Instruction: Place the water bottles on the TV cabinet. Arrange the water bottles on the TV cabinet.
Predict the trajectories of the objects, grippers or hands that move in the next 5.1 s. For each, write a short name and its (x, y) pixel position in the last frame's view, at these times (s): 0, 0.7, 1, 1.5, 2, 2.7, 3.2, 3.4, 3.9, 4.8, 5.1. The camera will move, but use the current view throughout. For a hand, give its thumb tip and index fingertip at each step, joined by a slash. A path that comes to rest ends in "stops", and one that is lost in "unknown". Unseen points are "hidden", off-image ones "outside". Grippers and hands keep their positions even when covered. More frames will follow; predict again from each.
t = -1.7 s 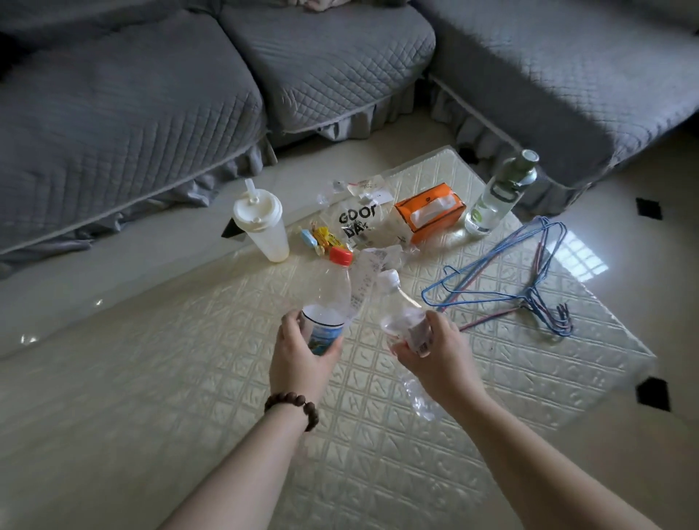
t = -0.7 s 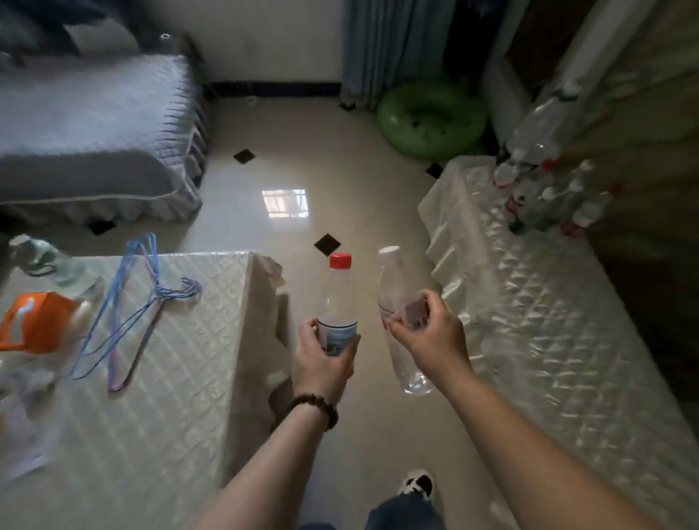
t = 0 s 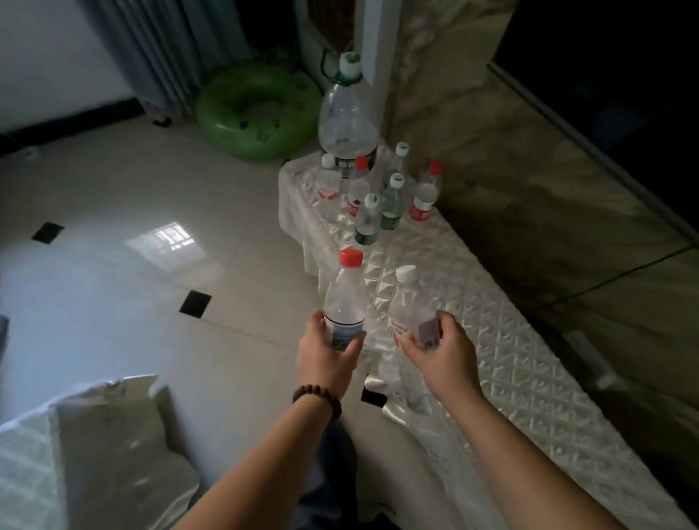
red-capped bottle with blue label: (345, 304) (399, 246) (415, 240) (410, 246) stops
white-capped clear bottle with red label: (414, 328) (467, 242) (469, 228) (458, 243) stops
white-capped clear bottle with red label: (328, 186) (328, 186) (328, 186) (328, 186) (328, 186) (328, 186) (331, 176) (339, 168) stops
red-capped bottle with red label: (357, 188) (357, 188) (357, 188) (357, 188) (357, 188) (357, 188) (364, 164) (363, 171) stops
left hand: (367, 334)/(336, 314) (411, 264)/(392, 238) (423, 253)/(407, 228) (421, 257)/(400, 232) (410, 214)/(383, 192) (342, 170)/(320, 150) (341, 168)/(332, 158) (348, 161)/(341, 152) (337, 180)/(324, 163) (380, 224)/(366, 207) (382, 225)/(369, 208)
right hand: (400, 334)/(419, 322) (455, 243)/(476, 234) (455, 233)/(476, 216) (446, 249)/(467, 233) (457, 207)/(484, 190) (352, 165)/(358, 144) (366, 140)/(369, 135) (364, 148)/(368, 144) (384, 155)/(389, 145) (386, 186)/(393, 177) (391, 160)/(395, 146)

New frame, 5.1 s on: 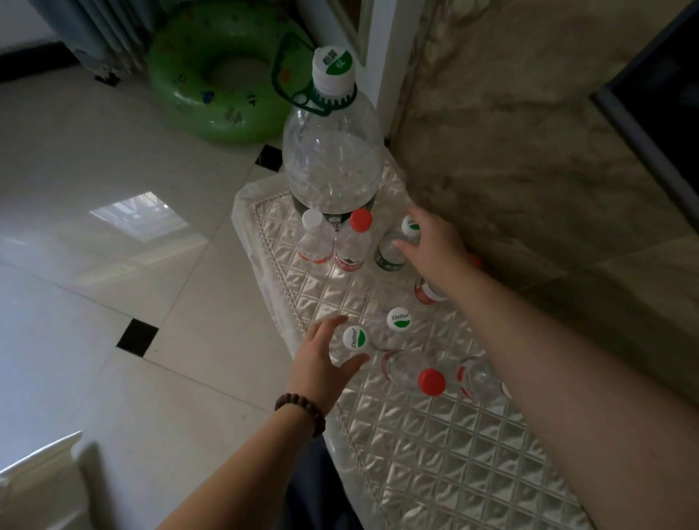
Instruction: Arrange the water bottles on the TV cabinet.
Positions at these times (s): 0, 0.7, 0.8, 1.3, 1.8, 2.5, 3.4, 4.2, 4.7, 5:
white-capped clear bottle with red label: (315, 242) (315, 242) (315, 242) (330, 229) (347, 230) stops
red-capped bottle with red label: (353, 243) (353, 243) (353, 243) (372, 225) (377, 225) (384, 221) stops
small bottle with green-and-white cap: (394, 247) (377, 289) (377, 289) (377, 289) (377, 289) (377, 289) (395, 256) (402, 258) stops
small bottle with green-and-white cap: (389, 329) (389, 329) (389, 329) (389, 329) (389, 329) (389, 329) (389, 329) (389, 329) (382, 313) (377, 304)
small bottle with green-and-white cap: (349, 343) (349, 343) (349, 343) (349, 343) (349, 343) (349, 343) (360, 258) (364, 269) stops
red-capped bottle with red label: (433, 288) (433, 288) (433, 288) (433, 288) (433, 288) (433, 288) (433, 288) (433, 288) (440, 287) (417, 297)
left hand: (366, 356)/(349, 317) (315, 268)/(287, 243) (322, 251)/(289, 215) (350, 237)/(327, 209) (366, 234)/(328, 216) (365, 369)/(353, 314) (373, 266)/(355, 243) (396, 344)/(382, 298) (405, 319)/(389, 293) (395, 307)/(379, 282)
right hand: (394, 240)/(405, 210) (366, 253)/(385, 220) (357, 231)/(374, 199) (377, 214)/(384, 204) (375, 219)/(377, 202) (374, 292)/(378, 251) (398, 245)/(403, 225) (444, 288)/(468, 241) (441, 280)/(449, 263) (417, 289)/(422, 273)

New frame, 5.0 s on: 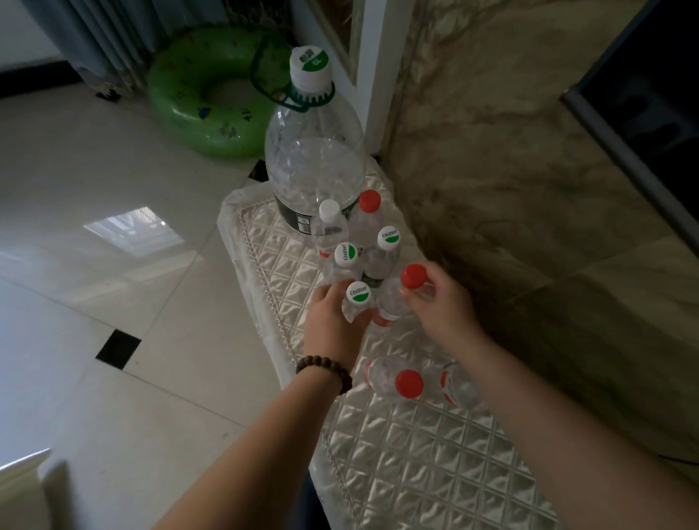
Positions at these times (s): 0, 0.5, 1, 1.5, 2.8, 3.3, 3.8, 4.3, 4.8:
red-capped bottle with blue label: (390, 376) (390, 376) (390, 376) (396, 376) (366, 347) stops
white-capped clear bottle with red label: (461, 386) (461, 386) (461, 386) (470, 391) (405, 335) stops
left hand: (373, 306)/(358, 281) (382, 309)/(349, 278) (392, 413)/(367, 338) (426, 391)/(399, 350) (398, 359)/(349, 326) (328, 309)/(314, 306) (329, 296)/(331, 301) (323, 240)/(325, 252) (313, 226)/(297, 211)
right hand: (396, 287)/(402, 271) (390, 296)/(396, 269) (468, 370)/(501, 323) (464, 389)/(503, 351) (393, 335)/(412, 305) (431, 272)/(411, 276) (399, 273)/(381, 290) (400, 222)/(386, 240) (390, 196)/(394, 185)

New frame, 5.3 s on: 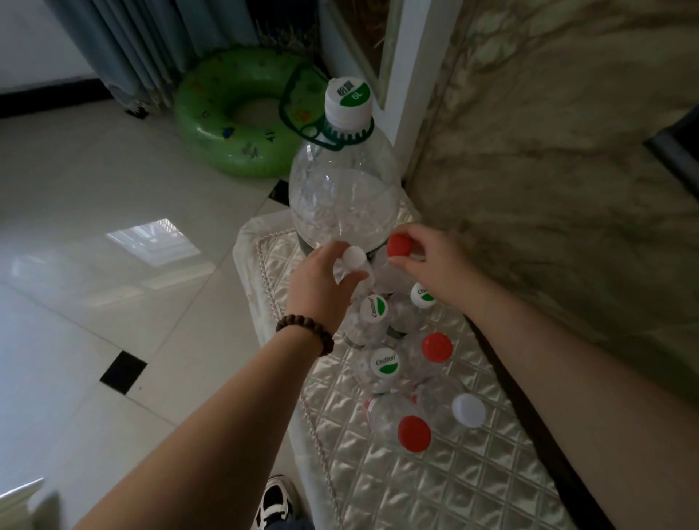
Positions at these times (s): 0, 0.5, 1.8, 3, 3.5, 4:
left hand: (365, 268)/(353, 250) (353, 261)/(335, 239) (398, 377)/(382, 335) (435, 447)/(399, 386) (356, 383)/(345, 373) (357, 382)/(343, 364)
right hand: (387, 258)/(386, 232) (402, 253)/(413, 218) (422, 364)/(426, 322) (445, 427)/(459, 387) (468, 350)/(437, 353) (469, 346)/(451, 340)

